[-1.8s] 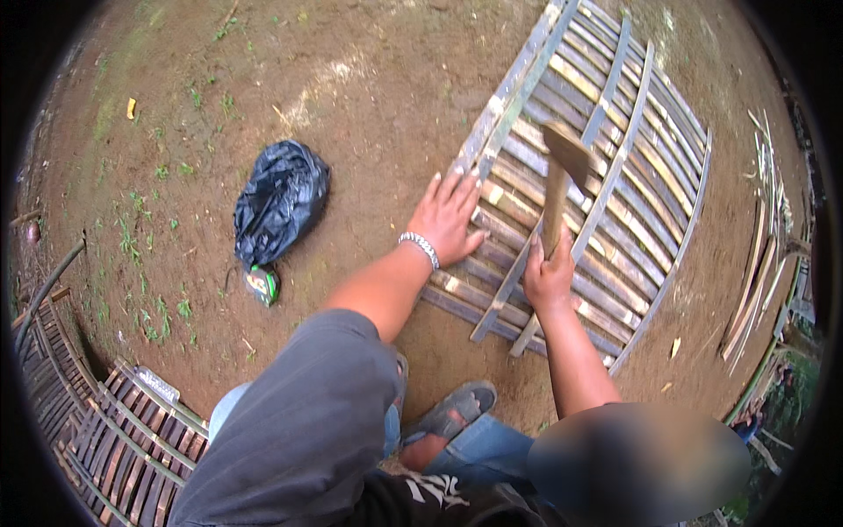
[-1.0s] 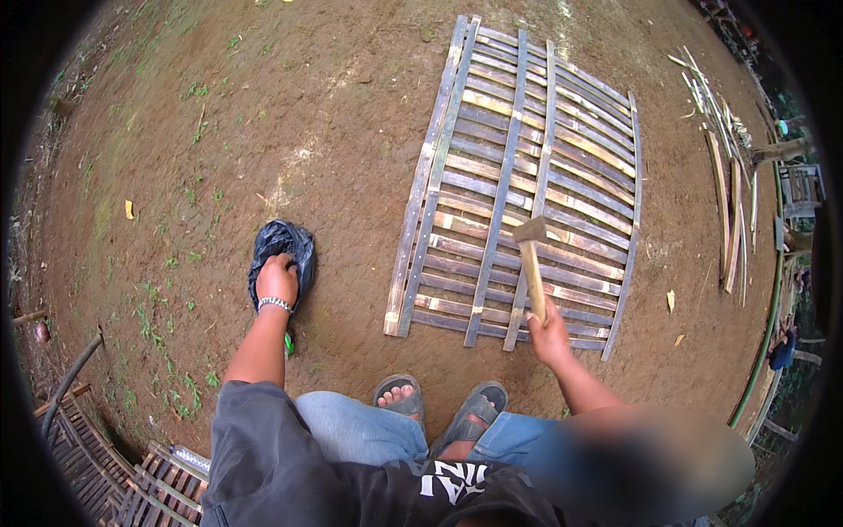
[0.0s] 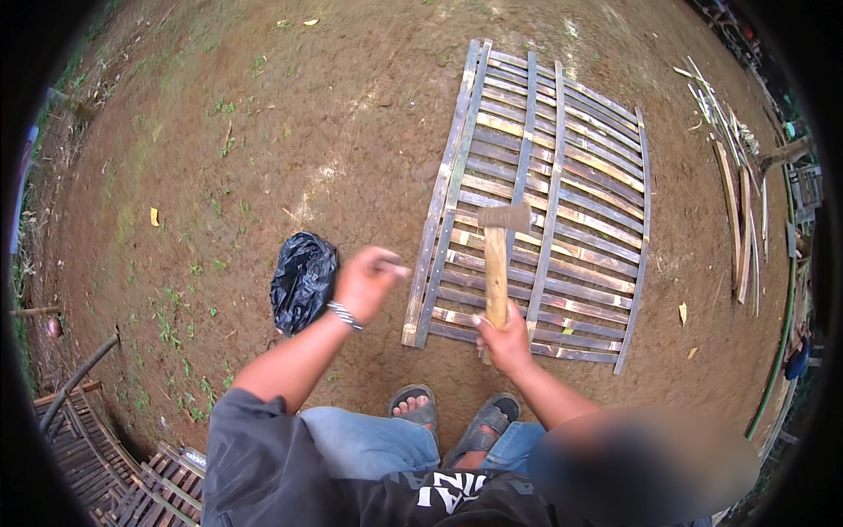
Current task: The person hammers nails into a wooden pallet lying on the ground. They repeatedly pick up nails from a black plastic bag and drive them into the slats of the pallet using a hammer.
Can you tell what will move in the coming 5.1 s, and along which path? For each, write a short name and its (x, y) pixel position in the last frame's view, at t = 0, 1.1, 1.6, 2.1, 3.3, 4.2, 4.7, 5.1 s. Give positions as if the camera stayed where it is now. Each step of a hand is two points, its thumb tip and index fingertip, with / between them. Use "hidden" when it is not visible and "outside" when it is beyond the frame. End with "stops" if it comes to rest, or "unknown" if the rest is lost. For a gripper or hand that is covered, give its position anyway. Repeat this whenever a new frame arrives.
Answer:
wooden-handled hatchet used as a hammer: (497, 257) (529, 223) (495, 274) (484, 216) (489, 192) (485, 196) (480, 207) (486, 202)
small metal nail: (399, 269) (447, 215) (444, 195) (448, 197) (450, 195) (449, 195) (448, 197) hidden
left hand: (402, 273)/(393, 263) (450, 216)/(450, 219) (448, 195)/(445, 194) (450, 199)/(447, 196) (451, 199)/(448, 198) (451, 198)/(448, 198) (450, 203)/(446, 197) (443, 238)/(449, 220)
right hand: (473, 321)/(484, 304) (492, 273)/(507, 263) (476, 327)/(487, 306) (494, 266)/(500, 243) (502, 245)/(506, 218) (501, 245)/(503, 217) (499, 250)/(499, 224) (500, 251)/(503, 224)

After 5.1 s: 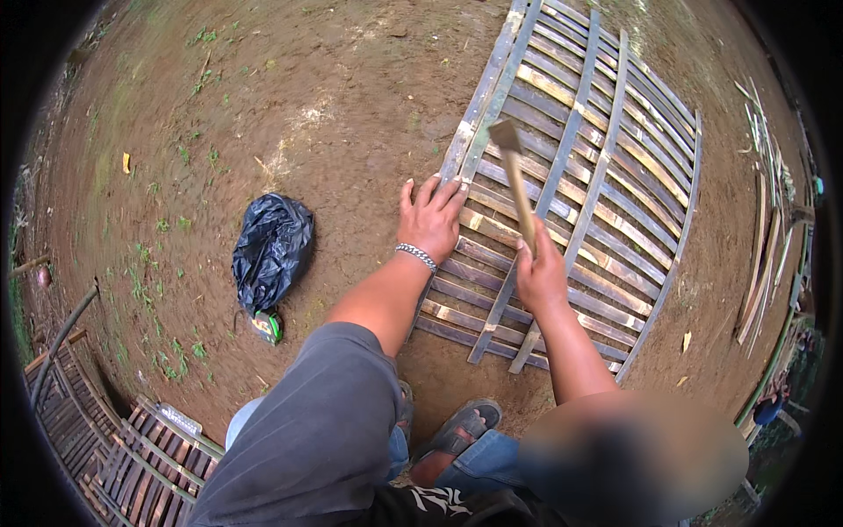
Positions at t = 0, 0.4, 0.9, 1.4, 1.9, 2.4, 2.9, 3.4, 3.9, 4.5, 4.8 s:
wooden-handled hatchet used as a hammer: (515, 179) (528, 164) (530, 174) (523, 188) (580, 209) (508, 179) (521, 194) (631, 335) (627, 355) (578, 357) (576, 348)
left hand: (451, 211)/(463, 190) (451, 211)/(463, 190) (454, 208)/(466, 187) (454, 208)/(465, 188) (454, 206)/(464, 186) (452, 205)/(463, 185) (458, 208)/(469, 190) (311, 229)/(306, 227) (290, 246)/(286, 238) (283, 245)/(281, 244) (273, 242)/(272, 239)
right hand: (520, 244)/(531, 212) (527, 232)/(541, 198) (524, 236)/(538, 205) (524, 242)/(535, 212) (531, 248)/(548, 218) (518, 240)/(527, 206) (529, 249)/(541, 221) (627, 386)/(641, 360) (612, 411)/(630, 386) (574, 423)/(592, 389) (557, 419)/(576, 393)

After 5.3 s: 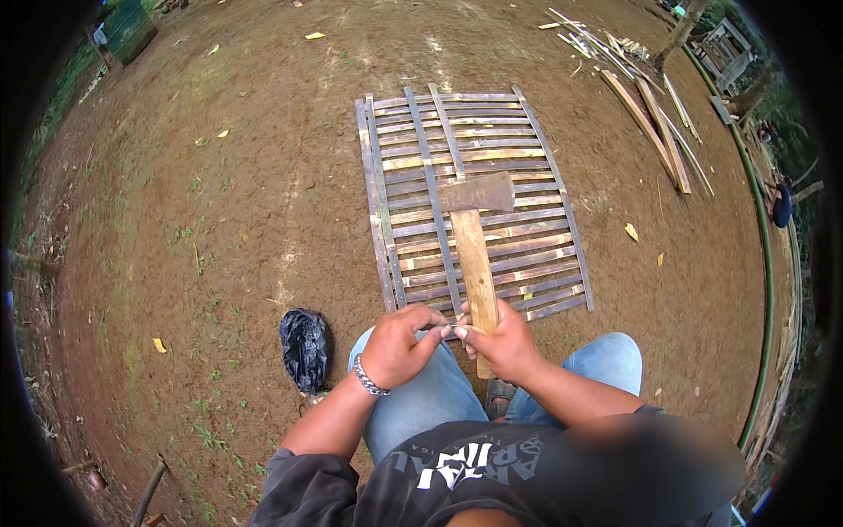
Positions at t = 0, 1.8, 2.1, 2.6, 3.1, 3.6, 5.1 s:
wooden-handled hatchet used as a hammer: (473, 253) (441, 312) (446, 321) (452, 253) (429, 226) (416, 224) (420, 217)
small metal nail: (448, 328) (380, 237) (382, 226) (387, 231) (389, 222) stops
left hand: (443, 332)/(439, 327) (383, 235)/(380, 235) (387, 225)/(383, 224) stops
right hand: (458, 330)/(462, 309) (451, 353)/(455, 344) (461, 357)/(466, 349) (464, 292)/(467, 287) (453, 254)/(450, 240) (446, 246)/(439, 228) (446, 241)/(439, 224)

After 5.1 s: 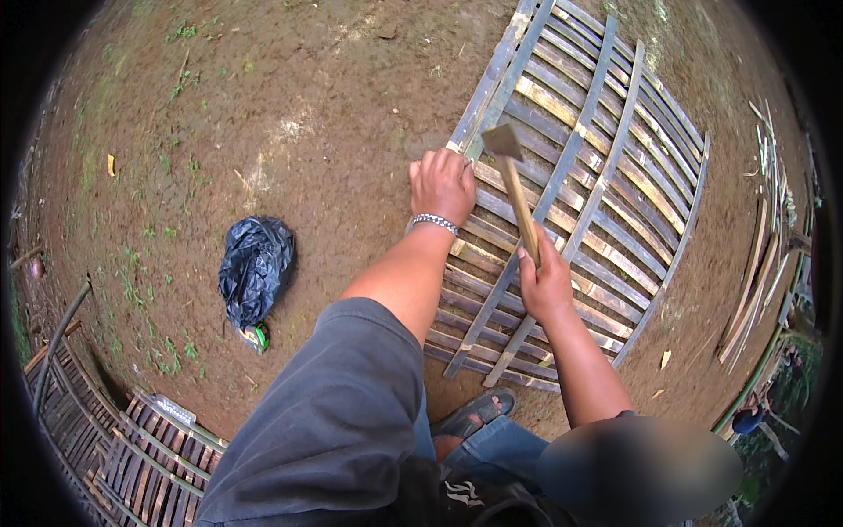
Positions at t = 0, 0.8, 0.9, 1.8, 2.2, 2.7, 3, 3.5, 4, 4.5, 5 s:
wooden-handled hatchet used as a hammer: (515, 191) (540, 188) (549, 211) (542, 211) (545, 206) (557, 222) (581, 289) (571, 377) (565, 367) (550, 357) (539, 357)
black plastic bag: (256, 270) (256, 270) (256, 270) (256, 270) (256, 270) (256, 270) (256, 270) (256, 270) (256, 270) (258, 262) (257, 242)
left hand: (466, 168)/(462, 163) (445, 166)/(442, 147) (446, 164)/(443, 145) (447, 167)/(443, 147) (444, 165)/(440, 145) (436, 169)/(434, 148) (443, 161)/(440, 142) (352, 200)/(347, 187) (267, 261)/(262, 254) (272, 264)/(264, 257) (270, 236)/(260, 222)
right hand: (523, 252)/(533, 222) (524, 257)/(537, 224) (520, 258)/(532, 227) (520, 260)/(527, 228) (538, 263)/(553, 230) (554, 285)/(567, 253) (567, 347)/(582, 323) (536, 431)/(548, 412) (530, 422)/(543, 399) (518, 420)/(532, 397) (506, 415)/(517, 397)

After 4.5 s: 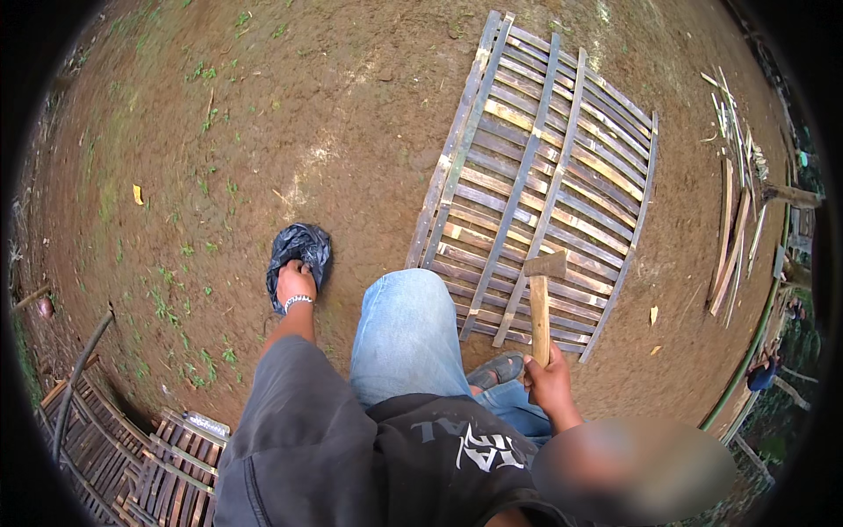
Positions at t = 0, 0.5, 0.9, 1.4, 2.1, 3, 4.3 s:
wooden-handled hatchet used as a hammer: (540, 306) (532, 308) (529, 299) (551, 300) (523, 281) (526, 275) (504, 217)
black plastic bag: (300, 261) (300, 245) (313, 172) (365, 83) (360, 96) stops
small metal nail: hidden hidden hidden hidden hidden (409, 120) (462, 155)
left hand: (306, 267)/(298, 262) (304, 243)/(294, 232) (296, 174)/(298, 163) (375, 82)/(371, 75) (362, 100)/(360, 98) (411, 118)/(405, 114) (462, 157)/(459, 155)
right hand: (524, 359)/(532, 342) (514, 358)/(521, 344) (511, 347)/(518, 333) (526, 347)/(536, 333) (504, 330)/(513, 314) (508, 317)/(514, 304) (503, 261)/(510, 242)

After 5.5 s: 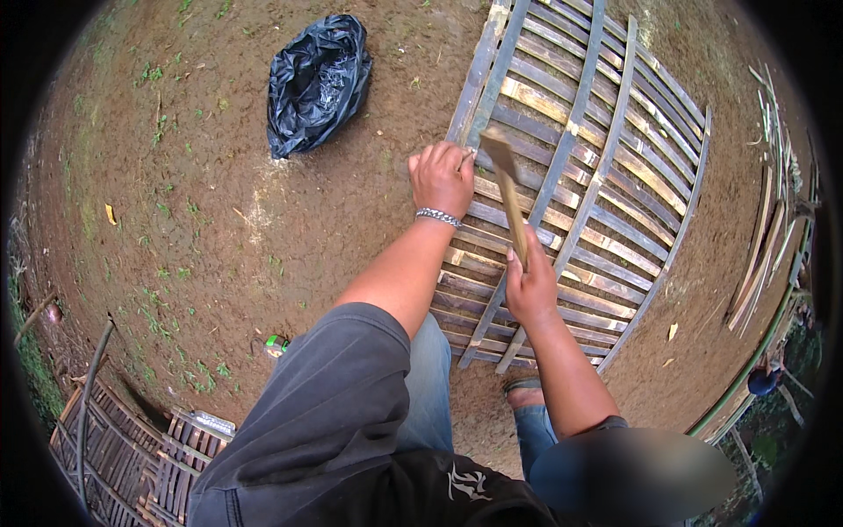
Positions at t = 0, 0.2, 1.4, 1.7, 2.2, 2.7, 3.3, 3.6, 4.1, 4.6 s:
wooden-handled hatchet used as a hammer: (508, 195) (510, 189) (504, 189) (499, 184) (490, 193) (540, 226) (521, 319) (533, 309) (534, 311) (525, 306)
small metal nail: hidden hidden hidden hidden hidden hidden hidden hidden (329, 55) (476, 122)
left hand: (468, 159)/(464, 158) (467, 160)/(464, 155) (452, 192)/(460, 176) (453, 192)/(461, 176) (453, 192)/(460, 177) (438, 181)/(445, 167) (330, 81)/(327, 74) (327, 81)/(327, 76) (334, 58)/(328, 60) (475, 125)/(471, 121)
right hand: (511, 252)/(522, 220) (512, 251)/(524, 219) (509, 246)/(522, 217) (508, 242)/(519, 212) (506, 241)/(517, 208) (534, 277)/(548, 244) (511, 365)/(526, 341) (516, 358)/(531, 337) (516, 358)/(531, 337) (506, 356)/(521, 334)

